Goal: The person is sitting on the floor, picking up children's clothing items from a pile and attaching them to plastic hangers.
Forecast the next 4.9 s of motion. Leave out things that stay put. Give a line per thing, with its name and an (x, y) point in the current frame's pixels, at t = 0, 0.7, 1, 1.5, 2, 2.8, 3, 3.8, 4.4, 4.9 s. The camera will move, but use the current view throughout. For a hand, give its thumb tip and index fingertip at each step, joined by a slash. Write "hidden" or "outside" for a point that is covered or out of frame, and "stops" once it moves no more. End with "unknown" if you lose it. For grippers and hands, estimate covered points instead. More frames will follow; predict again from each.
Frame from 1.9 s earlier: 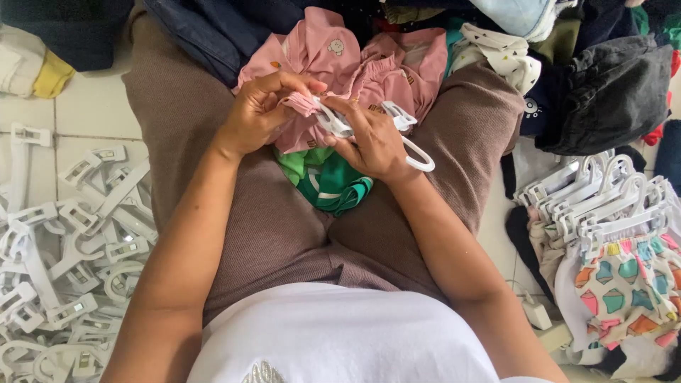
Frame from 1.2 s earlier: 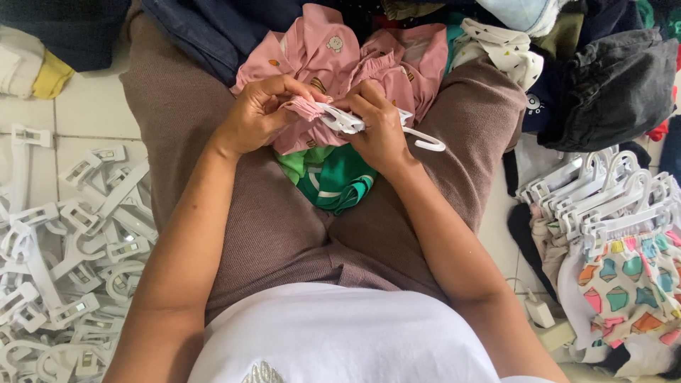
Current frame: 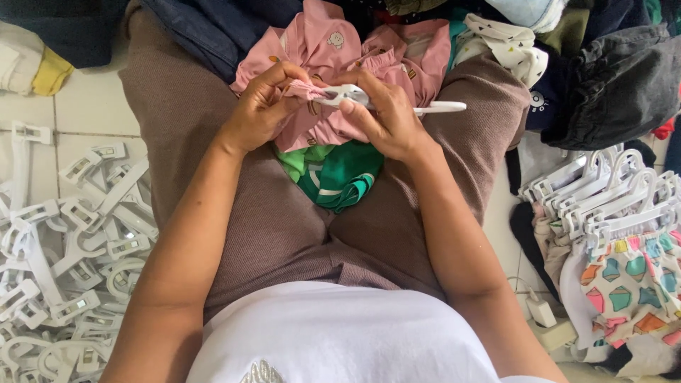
pink patterned children's pants: (335, 72) (333, 75) (331, 74) (323, 83) (319, 78) (318, 85) (317, 85) (318, 88) (324, 92) (326, 92)
white plastic clip hanger: (367, 102) (370, 94) (368, 96) (363, 99) (370, 95) (330, 36) (332, 39) (310, 9) (330, 30) (311, 40)
left hand: (309, 103)/(309, 85) (300, 89)/(301, 75) (301, 88)/(302, 74) (308, 94)/(308, 81) (294, 91)/(290, 65) (243, 57)/(239, 42) (244, 58)/(242, 45) (230, 52)/(231, 49) (257, 64)/(251, 58) (257, 71)/(212, 16)
right hand: (345, 104)/(338, 82) (349, 66)/(344, 90) (347, 71)/(347, 99) (336, 86)/(356, 52) (311, 134)/(312, 91) (364, 93)/(364, 54) (356, 97)/(356, 82) (410, 72)/(423, 60) (405, 66)/(405, 54) (385, 82)/(388, 59)

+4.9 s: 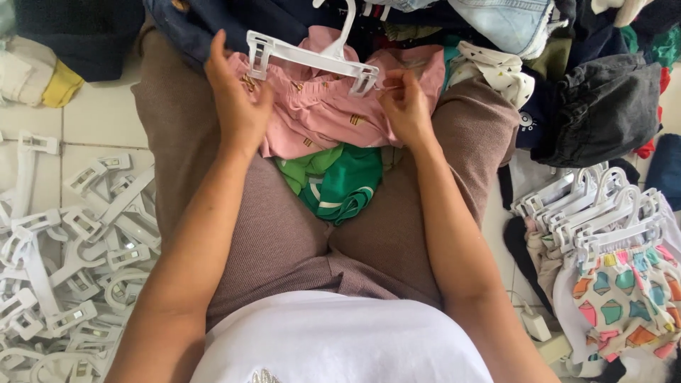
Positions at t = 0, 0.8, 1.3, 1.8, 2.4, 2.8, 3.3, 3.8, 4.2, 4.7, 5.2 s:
pink patterned children's pants: (328, 106) (335, 101) (336, 101) (332, 104) (333, 101) (334, 102) (350, 115) (342, 110) (346, 114) (341, 109) (346, 106)
white plastic clip hanger: (314, 59) (310, 59) (316, 70) (312, 77) (319, 90) (319, 88) (318, 56) (332, 61) (329, 68) (299, 66) (303, 67)
left hand: (262, 86)/(223, 35) (316, 109)/(310, 89) (321, 115)/(319, 101) (309, 99)/(309, 53) (313, 102)/(315, 72) (309, 98)/(314, 71) (300, 66)/(297, 43) (316, 99)/(314, 72) (315, 100)/(316, 94) (311, 98)/(313, 89) (340, 118)/(339, 109)
right hand: (384, 98)/(387, 77) (376, 94)/(376, 71) (377, 99)/(370, 83) (369, 100)/(369, 81) (370, 96)/(363, 67) (361, 103)/(362, 90) (414, 95)/(407, 84) (411, 118)/(412, 109) (411, 117)/(411, 107) (397, 121)/(394, 116) (391, 126)/(390, 115)

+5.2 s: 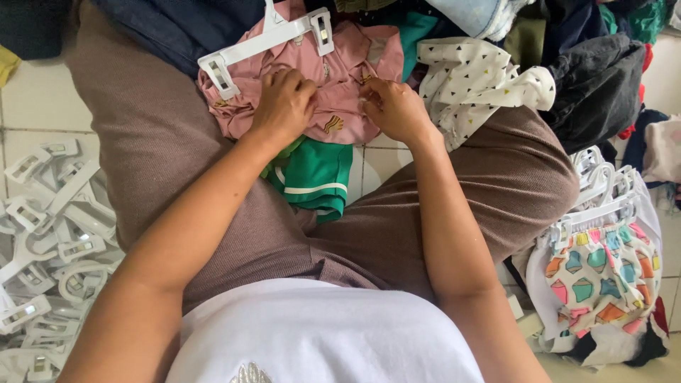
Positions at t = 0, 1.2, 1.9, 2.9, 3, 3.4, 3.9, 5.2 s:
pink patterned children's pants: (319, 85) (321, 83) (321, 80) (325, 76) (332, 80) (326, 95) (318, 96) (318, 99)
white plastic clip hanger: (266, 40) (266, 40) (266, 40) (266, 40) (266, 40) (265, 52) (278, 48) (285, 62)
left hand: (314, 98)/(312, 88) (321, 95)/(326, 84) (326, 101)/(326, 91) (329, 92)/(333, 88) (331, 71)/(331, 75) (319, 30)/(312, 20) (318, 39)/(322, 26) (331, 52)/(332, 48)
right hand: (368, 107)/(366, 95) (361, 87)/(366, 91) (355, 86)/(366, 91) (354, 97)/(353, 89) (353, 96)/(353, 90) (357, 94)/(358, 85) stops

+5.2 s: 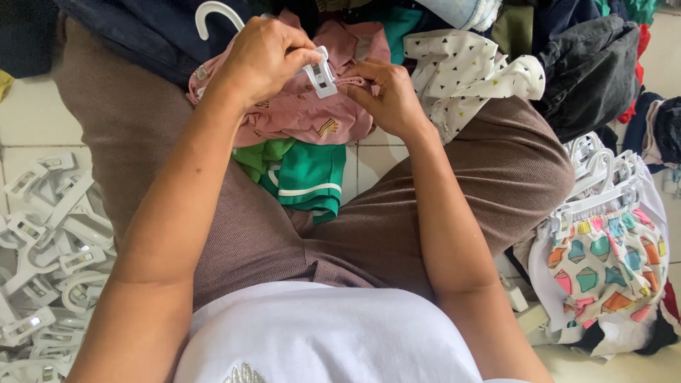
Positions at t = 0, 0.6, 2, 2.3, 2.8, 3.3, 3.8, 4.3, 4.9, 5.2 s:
pink patterned children's pants: (303, 101) (319, 102) (303, 103) (302, 103) (306, 103) (306, 103) (306, 102) (306, 101) (288, 64) (310, 95)
white plastic clip hanger: (266, 66) (260, 78) (245, 79) (250, 84) (254, 85) (252, 83) (251, 82) (254, 82) (267, 93) (306, 63)
left hand: (313, 53)/(314, 49) (315, 64)/(320, 47) (284, 59)/(291, 51) (292, 66)/(298, 61) (302, 70)/(308, 63) (297, 66)/(305, 56) (297, 66)/(303, 54) (298, 69)/(304, 59) (330, 96)/(334, 51) (292, 61)/(249, 9)
right hand: (344, 92)/(343, 80) (345, 89)/(340, 77) (352, 91)/(329, 81) (347, 90)/(328, 83) (334, 88)/(326, 78) (336, 87)/(329, 76) (336, 88)/(328, 77) (334, 88)/(326, 80) (333, 107)/(327, 86) (359, 70)/(351, 64)

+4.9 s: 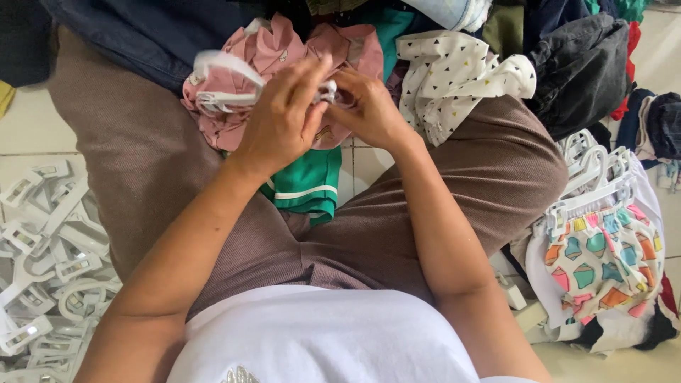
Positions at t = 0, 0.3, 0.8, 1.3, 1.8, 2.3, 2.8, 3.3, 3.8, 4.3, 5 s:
pink patterned children's pants: (282, 69) (304, 99) (312, 93) (312, 86) (321, 96) (313, 107) (317, 120) (284, 104) (277, 111) (266, 98) (291, 83)
white plastic clip hanger: (261, 98) (299, 67) (340, 22) (350, 14) (360, 12) (333, 25) (313, 78) (318, 67) (235, 54) (147, 40) (187, 32)
left hand: (324, 100)/(326, 56) (285, 66)/(240, 15) (254, 53)/(253, 34) (269, 72)/(231, 13) (316, 153)/(318, 142) (234, 72)/(191, 5) (293, 108)/(278, 101) (275, 101)/(293, 92) (210, 61)/(238, 48) (153, 39)/(174, 34) (206, 75)/(198, 78)
right hand: (327, 111)/(321, 90) (352, 73)/(345, 67) (424, 33)/(407, 32) (433, 32)/(416, 31) (444, 37)/(426, 32) (414, 38)/(397, 39) (363, 63)/(359, 75) (307, 177)/(300, 136) (330, 173)/(299, 118) (340, 143)/(344, 133) (346, 125)/(363, 64)

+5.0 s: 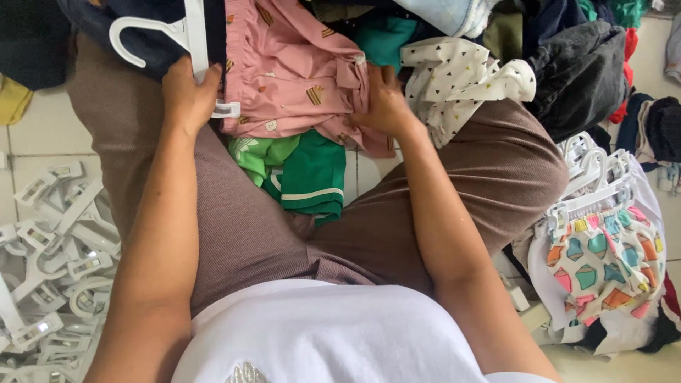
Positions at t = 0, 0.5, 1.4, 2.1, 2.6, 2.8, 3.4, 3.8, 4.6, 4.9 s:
pink patterned children's pants: (298, 77) (287, 65) (635, 309) (614, 261) (609, 255) (612, 267) stops
white plastic clip hanger: (196, 27) (161, 41) (665, 232) (609, 209) (601, 192) (604, 200) stops
white garment with small dark triangles: (460, 81) (460, 81) (460, 81) (460, 81) (460, 81) (460, 81) (460, 81) (443, 93) (250, 70) (291, 99)
left hand: (215, 70)/(207, 72) (171, 45)/(168, 37) (575, 234)/(598, 213) (557, 204)/(563, 195) (552, 205)/(561, 190) (566, 219)/(607, 201) (398, 188)/(409, 176) (333, 142)/(337, 131) (282, 87)/(281, 69) (300, 117)/(311, 102)
right hand: (352, 119)/(370, 57) (374, 115)/(374, 80) outside (567, 199)/(604, 198) (561, 180)/(600, 179) (568, 188)/(596, 185) (613, 156)/(654, 149) (473, 104)/(480, 81) (317, 153)/(321, 127) (317, 133)/(328, 91)

